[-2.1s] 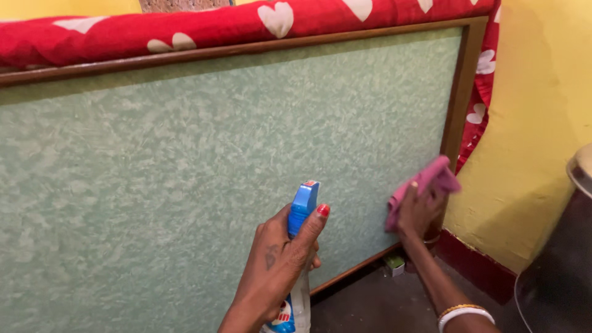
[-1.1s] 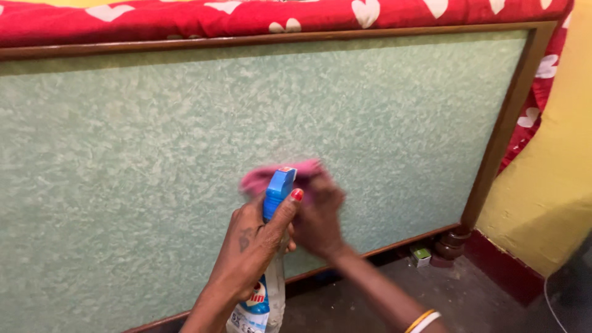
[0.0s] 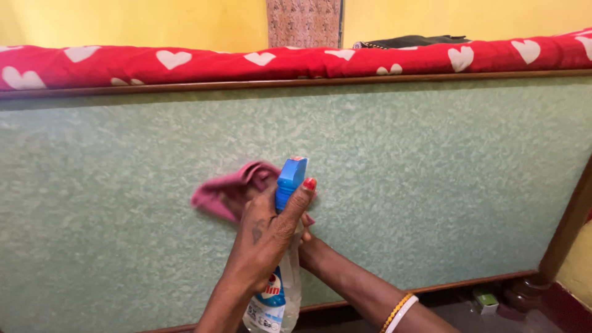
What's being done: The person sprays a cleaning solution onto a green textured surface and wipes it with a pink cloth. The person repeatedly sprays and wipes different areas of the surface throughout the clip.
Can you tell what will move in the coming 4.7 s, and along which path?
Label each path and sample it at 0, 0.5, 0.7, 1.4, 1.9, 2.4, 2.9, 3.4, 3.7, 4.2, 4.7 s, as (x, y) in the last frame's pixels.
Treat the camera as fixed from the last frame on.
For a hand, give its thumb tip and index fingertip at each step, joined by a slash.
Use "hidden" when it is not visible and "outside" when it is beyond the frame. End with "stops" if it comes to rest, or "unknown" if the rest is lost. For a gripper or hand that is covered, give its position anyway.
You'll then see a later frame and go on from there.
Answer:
clear spray bottle with blue nozzle: (287, 252) (237, 257) (218, 259) (171, 278) (157, 283) (86, 307) outside outside outside outside outside
pink cloth: (242, 192) (425, 130) (429, 139) (159, 212) (369, 141) (161, 134) (137, 272) (219, 151) (147, 144) outside (78, 265)
left hand: (309, 187)/(307, 205) (260, 182)/(261, 210) (239, 181)/(243, 210) (182, 193)/(199, 212) (165, 192)/(181, 215) (83, 212)/(114, 231) outside/(20, 281) outside/(10, 271) outside/(2, 281) outside outside
right hand: (248, 214)/(246, 178) (398, 142)/(426, 108) (402, 149)/(430, 120) (172, 252)/(156, 220) (346, 161)/(358, 130) (140, 166)/(121, 121) (108, 319)/(80, 305) (197, 177)/(194, 141) (129, 167)/(110, 131) outside (52, 323)/(21, 303)

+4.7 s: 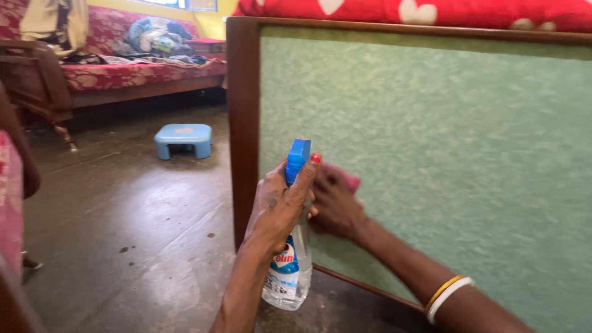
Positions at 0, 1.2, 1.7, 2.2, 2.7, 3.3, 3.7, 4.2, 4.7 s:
clear spray bottle with blue nozzle: (295, 228) (401, 232) (460, 238) (531, 255) (513, 254) outside outside outside outside
pink cloth: (333, 180) (385, 258) (528, 186) outside (477, 258) outside outside (544, 203) outside
left hand: (318, 158)/(312, 185) (443, 166)/(417, 189) (517, 171)/(481, 195) outside/(559, 215) (582, 191)/(534, 216) outside outside outside outside
right hand: (308, 216)/(297, 193) (354, 269)/(348, 248) (497, 211)/(509, 180) outside (445, 271)/(450, 246) outside outside (551, 238)/(563, 213) outside

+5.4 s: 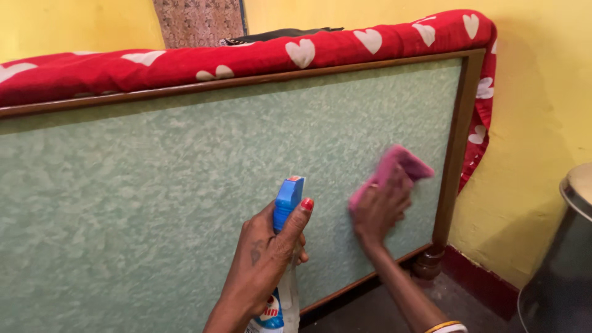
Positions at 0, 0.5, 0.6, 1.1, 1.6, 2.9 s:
clear spray bottle with blue nozzle: (286, 270) (284, 270) (292, 270) (320, 256) (283, 266) outside
pink cloth: (390, 176) (289, 175) (331, 141) (424, 192) (372, 172) (265, 121)
left hand: (307, 202)/(299, 235) (307, 207)/(301, 234) (315, 206)/(310, 233) (341, 201)/(334, 230) (305, 205)/(298, 234) (92, 241)/(122, 276)
right hand: (370, 189)/(396, 169) (284, 205)/(295, 169) (320, 164)/(335, 130) (412, 194)/(438, 182) (349, 187)/(374, 166) (234, 141)/(257, 105)

